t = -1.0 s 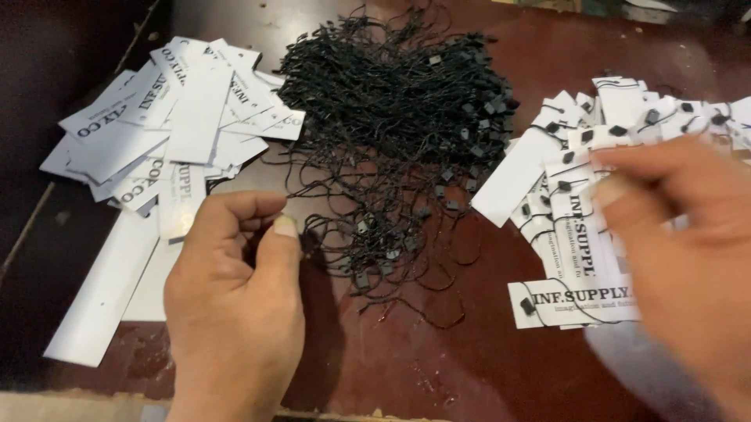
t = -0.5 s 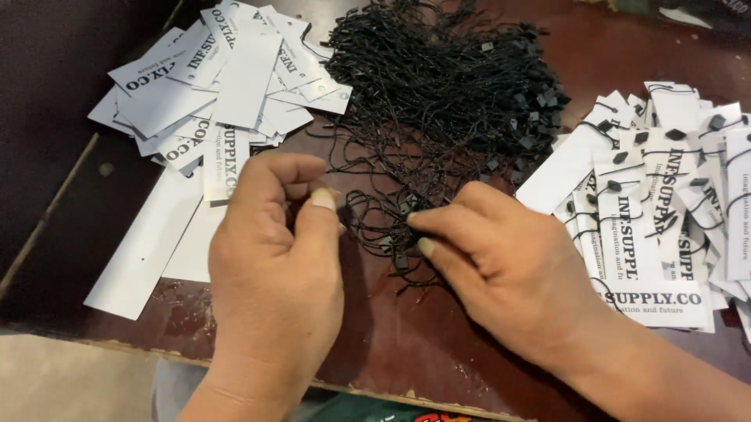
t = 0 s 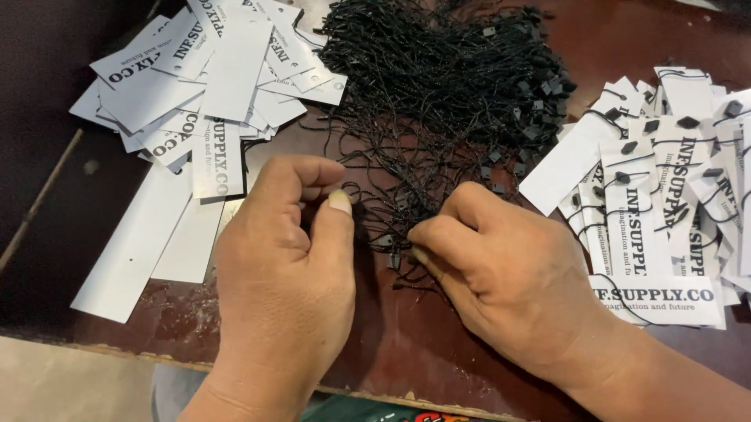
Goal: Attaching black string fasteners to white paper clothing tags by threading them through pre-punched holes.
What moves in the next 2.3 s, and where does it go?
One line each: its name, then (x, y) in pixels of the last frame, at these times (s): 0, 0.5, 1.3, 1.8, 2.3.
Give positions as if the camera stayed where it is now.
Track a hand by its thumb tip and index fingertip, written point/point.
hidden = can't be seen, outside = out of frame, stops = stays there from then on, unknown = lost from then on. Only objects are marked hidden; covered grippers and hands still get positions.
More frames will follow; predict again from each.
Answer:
black string fastener: hidden hidden (398, 254) (448, 235) (505, 198)
left hand: (335, 198)/(340, 179) (336, 202)/(345, 188) (338, 202)/(347, 189) (353, 210)/(360, 192) (476, 238)/(437, 120)
right hand: (417, 246)/(414, 237) (407, 266)/(382, 241) (406, 258)/(416, 255) (473, 231)/(466, 236) (534, 160)/(519, 163)

